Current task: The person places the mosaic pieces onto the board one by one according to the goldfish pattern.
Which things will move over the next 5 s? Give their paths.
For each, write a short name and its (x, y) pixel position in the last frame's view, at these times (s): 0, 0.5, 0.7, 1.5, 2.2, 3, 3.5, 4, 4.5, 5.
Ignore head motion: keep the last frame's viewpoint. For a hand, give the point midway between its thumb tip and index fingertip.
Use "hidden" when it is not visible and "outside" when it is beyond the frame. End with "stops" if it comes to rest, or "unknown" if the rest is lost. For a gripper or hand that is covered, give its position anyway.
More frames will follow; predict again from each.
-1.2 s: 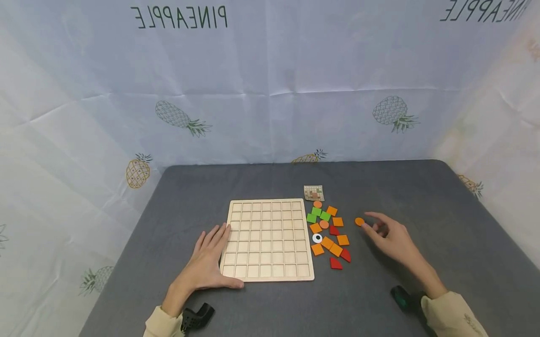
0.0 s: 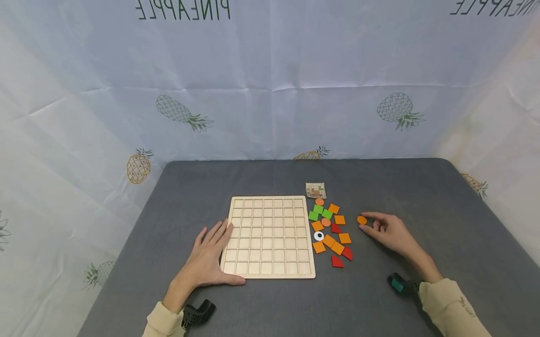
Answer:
orange round mosaic piece: (362, 220) (361, 220) (359, 218) (330, 209) (279, 216) (235, 239) stops
right hand: (363, 224) (362, 223) (359, 221) (330, 214) (276, 219) (230, 244) stops

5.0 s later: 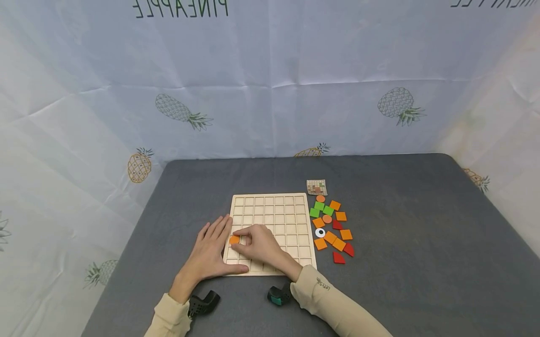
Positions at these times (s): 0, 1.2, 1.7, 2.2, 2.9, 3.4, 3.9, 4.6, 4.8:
right hand: (230, 243) (261, 223) (296, 203) (323, 205) (326, 224) (326, 224) (326, 225) (325, 219) (320, 215)

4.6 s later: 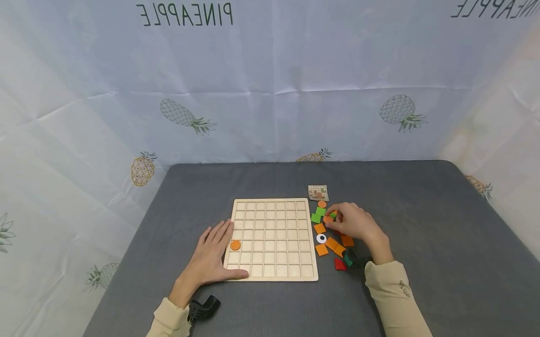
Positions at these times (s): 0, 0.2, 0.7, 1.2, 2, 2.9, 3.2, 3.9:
peach round mosaic piece: (327, 220) (323, 217) (308, 212) (282, 211) (239, 219) stops
right hand: (326, 224) (322, 219) (307, 216) (279, 213) (234, 222) (234, 226) stops

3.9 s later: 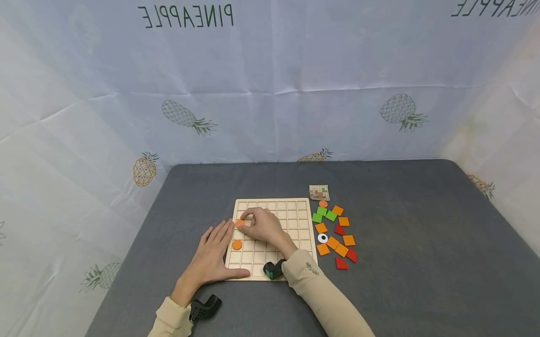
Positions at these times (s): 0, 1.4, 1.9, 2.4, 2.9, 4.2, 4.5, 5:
right hand: (237, 226) (316, 185) (319, 191) (322, 201) (327, 203) (324, 204) stops

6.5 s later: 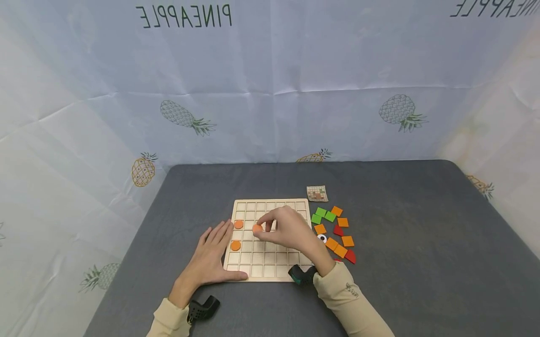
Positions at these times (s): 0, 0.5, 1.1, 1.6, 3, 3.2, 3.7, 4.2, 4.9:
peach round mosaic piece: (257, 228) (245, 251) (247, 256) stops
right hand: (254, 234) (242, 256) (246, 261) (242, 262) (242, 256) (249, 252) (279, 241) (316, 230) (323, 244)

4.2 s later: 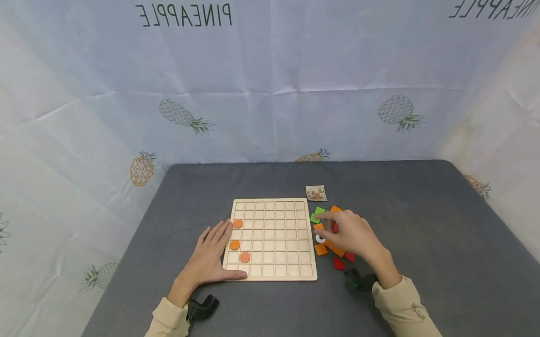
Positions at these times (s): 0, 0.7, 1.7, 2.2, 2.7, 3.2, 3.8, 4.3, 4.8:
white and black eye piece: (320, 238) (320, 238) (318, 236) (319, 235) (321, 232) (310, 228) (290, 228) (270, 234) (257, 244)
right hand: (315, 230) (322, 243) (319, 240) (321, 242) (320, 236) (310, 231) (290, 232) (268, 238) (255, 248)

